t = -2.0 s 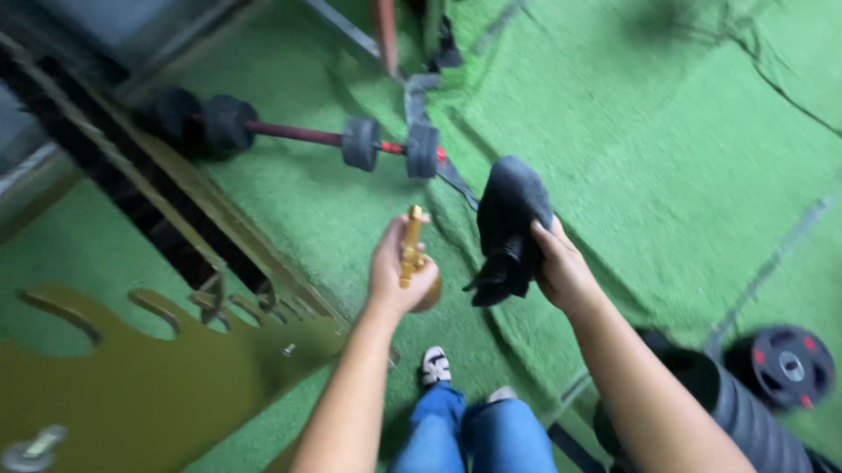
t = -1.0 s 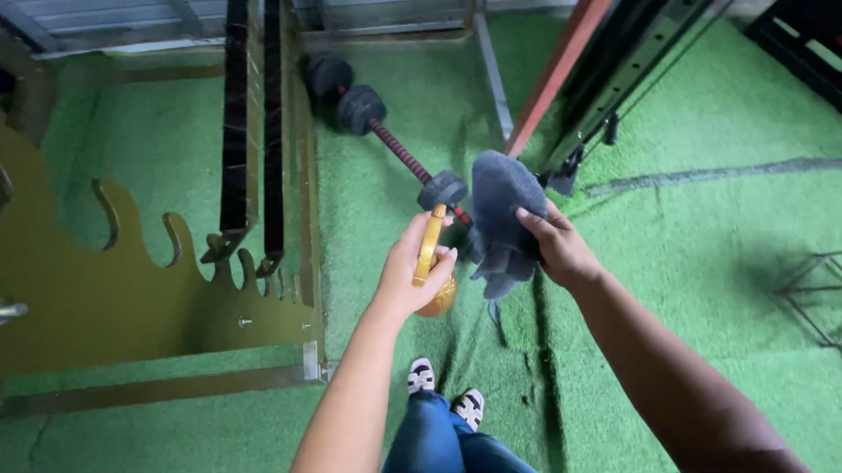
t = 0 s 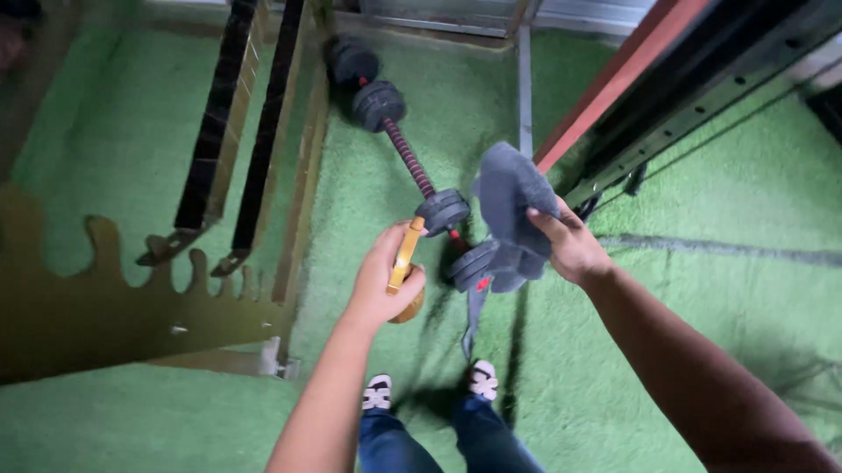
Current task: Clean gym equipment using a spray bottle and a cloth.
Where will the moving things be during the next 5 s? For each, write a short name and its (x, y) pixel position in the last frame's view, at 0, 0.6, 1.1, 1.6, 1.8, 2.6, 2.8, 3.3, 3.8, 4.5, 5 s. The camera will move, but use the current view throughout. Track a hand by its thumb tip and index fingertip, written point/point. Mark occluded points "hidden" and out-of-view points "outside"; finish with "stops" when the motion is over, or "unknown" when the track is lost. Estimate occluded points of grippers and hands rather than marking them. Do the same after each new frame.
amber spray bottle: (407, 279) (409, 261) (461, 286) (468, 291) (458, 286) (481, 292) (480, 291) (454, 299) (446, 303) (440, 304) (446, 291)
dark grey cloth: (513, 213) (536, 205) (533, 266) (516, 257) (499, 263) (508, 265) (501, 269) (491, 272) (497, 310) (464, 326) (464, 268)
black and red barbell: (409, 158) (409, 158) (409, 158) (409, 158) (409, 158) (412, 172) (407, 173) stops
left hand: (419, 271)/(418, 230) (417, 255)/(416, 235) (471, 284)/(466, 280) (475, 289)/(474, 276) (465, 285)/(465, 265) (485, 293)/(490, 271) (484, 292)/(489, 267) (460, 298)/(466, 276) (454, 297)/(451, 279) (447, 302)/(444, 280) (450, 290)/(448, 269)
right hand: (529, 217)/(517, 198) (546, 199)/(546, 187) (539, 263)/(542, 257) (518, 263)/(519, 254) (484, 275)/(482, 258) (514, 263)/(512, 262) (506, 270)/(508, 269) (494, 268)/(491, 270) (494, 306)/(485, 299) (477, 311)/(470, 311) (460, 285)/(468, 268)

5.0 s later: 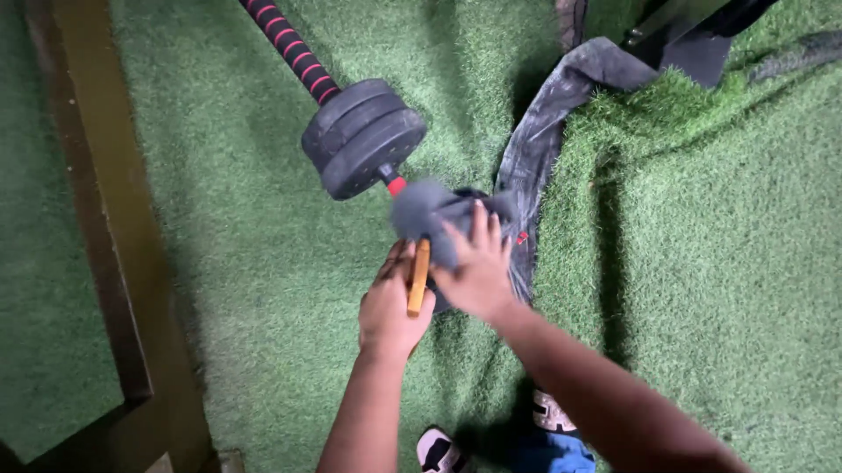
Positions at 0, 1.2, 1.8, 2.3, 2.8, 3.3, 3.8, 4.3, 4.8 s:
amber spray bottle: (416, 292) (296, 333) (296, 344) (238, 369) (184, 421) (155, 434) (136, 437) (150, 424) (141, 428)
dark grey cloth: (445, 221) (346, 268) (437, 212) (318, 295) (249, 302) (282, 295) (155, 337) (268, 305) (324, 293)
black and red barbell: (289, 45) (256, 56) (277, 61) (233, 78) (226, 79) (193, 97) (195, 96) (185, 77) (185, 77)
left hand: (423, 289)/(409, 238) (313, 320)/(291, 272) (307, 329)/(286, 280) (256, 356)/(217, 305) (197, 396)/(153, 363) (168, 410)/(114, 380) (150, 416)/(97, 382) (166, 406)/(114, 373) (158, 410)/(98, 368)
right hand: (444, 261)/(454, 218) (343, 337)/(324, 310) (428, 234)/(437, 230) (334, 341)/(316, 308) (245, 349)/(214, 327) (319, 353)/(254, 341) (189, 356)/(133, 343) (261, 312)/(270, 296) (329, 270)/(327, 276)

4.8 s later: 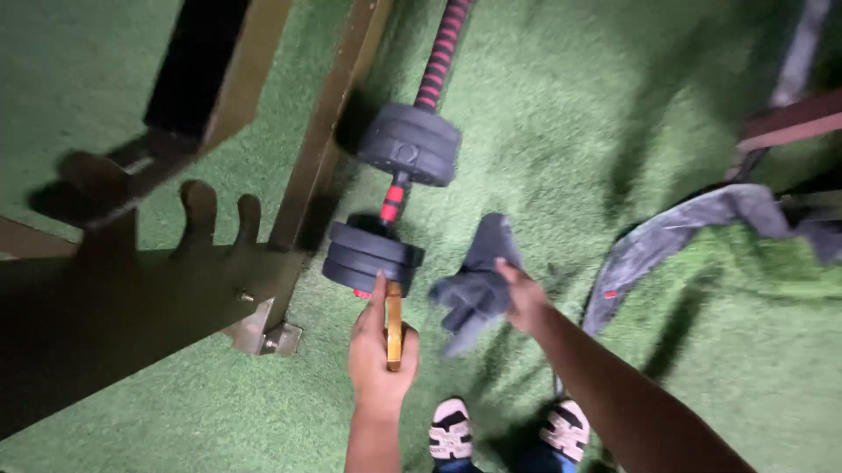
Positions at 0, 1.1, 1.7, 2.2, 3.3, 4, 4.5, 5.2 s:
amber spray bottle: (393, 336) (528, 244) (467, 222) (499, 223) (400, 259) (414, 275) (412, 276) (408, 248)
dark grey cloth: (479, 282) (567, 151) (539, 131) (532, 84) (434, 123) (380, 117) (394, 126) (429, 124)
left hand: (406, 329)/(381, 274) (557, 236)/(526, 182) (493, 203)/(448, 178) (485, 191)/(465, 194) (393, 237)/(333, 223) (391, 243)/(343, 221) (388, 241)/(343, 218) (376, 228)/(334, 212)
right hand: (498, 269)/(485, 269) (620, 139)/(555, 155) (551, 124)/(536, 99) (535, 78)/(520, 64) (467, 182)/(424, 173) (381, 171)/(343, 122) (377, 162)/(341, 141) (473, 150)/(429, 116)

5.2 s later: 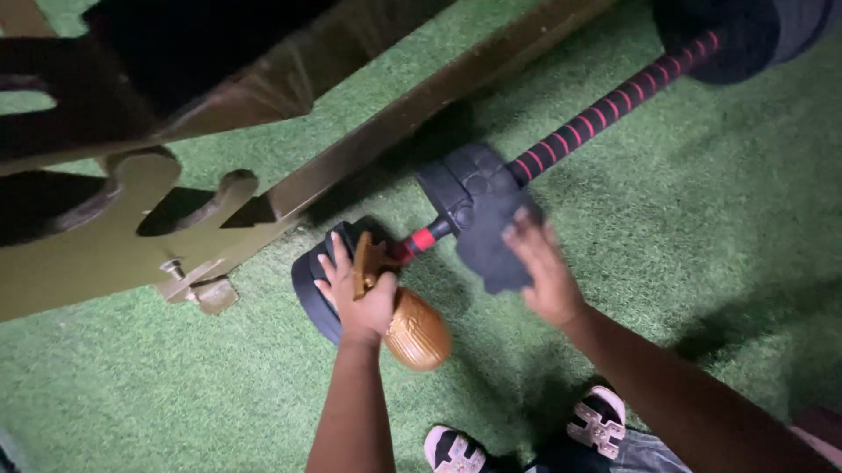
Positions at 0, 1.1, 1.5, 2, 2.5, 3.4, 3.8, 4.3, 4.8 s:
amber spray bottle: (403, 313) (469, 268) (459, 276) (469, 280) (467, 284) (463, 292) (459, 284) stops
dark grey cloth: (497, 236) (494, 131) (494, 190) (505, 131) (444, 187) (506, 228) (487, 214) (503, 246) (481, 213)
black and red barbell: (612, 108) (643, 100) (629, 116) (642, 98) (627, 107) (636, 123) (646, 134) (615, 139) (623, 132)
left hand: (392, 278)/(372, 237) (484, 255)/(470, 205) (475, 261)/(467, 228) (485, 268)/(482, 233) (482, 268)/(483, 232) (475, 265)/(474, 234) (465, 249)/(457, 220) (468, 250)/(462, 225) (474, 255)/(459, 224)
right hand: (514, 281)/(501, 235) (507, 188)/(514, 146) (506, 256)/(495, 231) (515, 170)/(526, 146) (474, 199)/(461, 175) (542, 287)/(534, 273) (523, 230)/(542, 189) (534, 306)/(533, 258) (505, 237)/(501, 198)

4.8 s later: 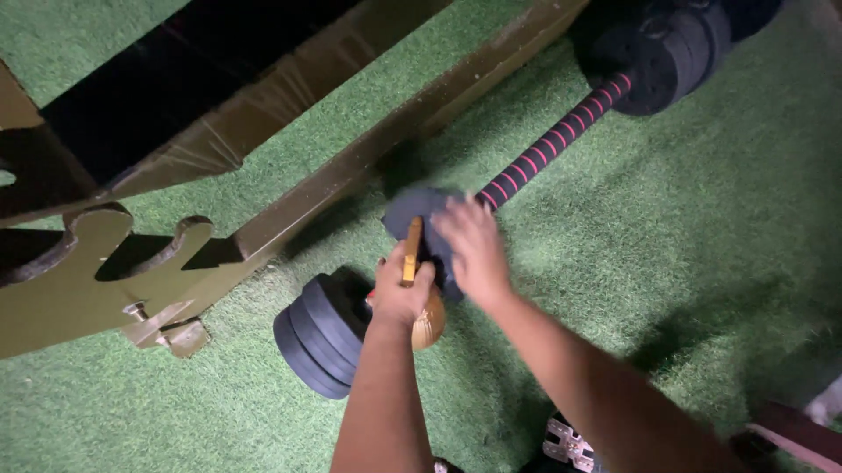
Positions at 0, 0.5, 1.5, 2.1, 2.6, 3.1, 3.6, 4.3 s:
amber spray bottle: (421, 294) (418, 291) (418, 294) (416, 293) (415, 289) (420, 295) (425, 298) (508, 298)
dark grey cloth: (432, 226) (500, 279) (452, 236) (417, 217) (513, 284) (407, 219) (423, 223) (641, 240)
left hand: (429, 268)/(413, 239) (427, 268)/(412, 234) (425, 270)/(411, 238) (421, 270)/(413, 240) (423, 270)/(407, 236) (435, 285)/(425, 247) (441, 281)/(432, 251) (525, 291)/(510, 238)
right hand: (457, 248)/(449, 211) (518, 271)/(526, 247) (472, 286)/(467, 247) (434, 232)/(437, 203) (530, 275)/(532, 259) (392, 221)/(389, 201) (430, 223)/(429, 209) (681, 239)/(659, 238)

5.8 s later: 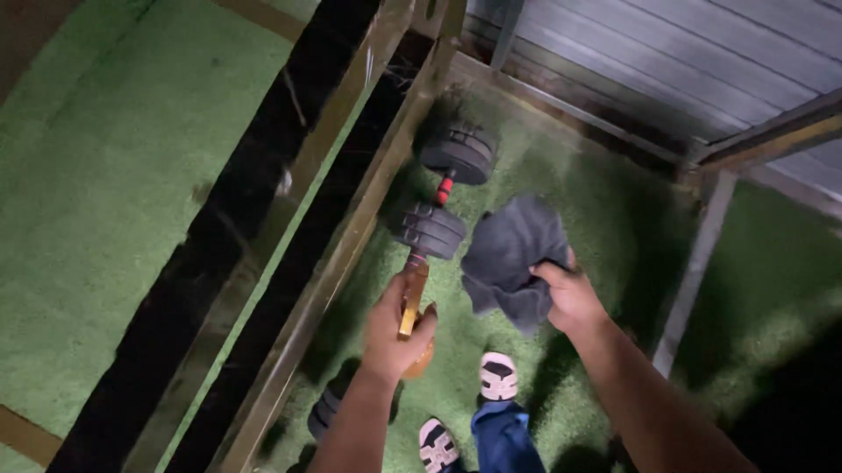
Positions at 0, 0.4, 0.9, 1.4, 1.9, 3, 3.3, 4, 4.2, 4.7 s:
amber spray bottle: (414, 326) (411, 310) (415, 275) (414, 272) (408, 262) (400, 263) (402, 284) (406, 280) (399, 273) (392, 264)
dark grey cloth: (514, 260) (514, 261) (498, 251) (448, 220) (438, 238) (436, 230) (437, 250) (430, 234) (460, 249) (417, 246)
black and red barbell: (414, 267) (414, 267) (414, 267) (414, 267) (401, 336) (393, 281) (375, 353) (386, 343) stops
left hand: (433, 309)/(416, 272) (428, 296)/(419, 268) (423, 268)/(413, 258) (422, 265)/(402, 242) (414, 259)/(396, 229) (409, 256)/(389, 224) (411, 276)/(383, 236) (408, 273)/(382, 232) (402, 270)/(376, 231) (395, 263)/(359, 227)
right hand: (532, 264)/(531, 233) (525, 259)/(528, 243) (511, 251)/(514, 240) (460, 234)/(459, 220) (388, 251)/(392, 239) (395, 245)/(387, 225) (437, 279)/(434, 249) (418, 249)/(409, 227) (445, 279)/(443, 254) (379, 260)/(378, 245)

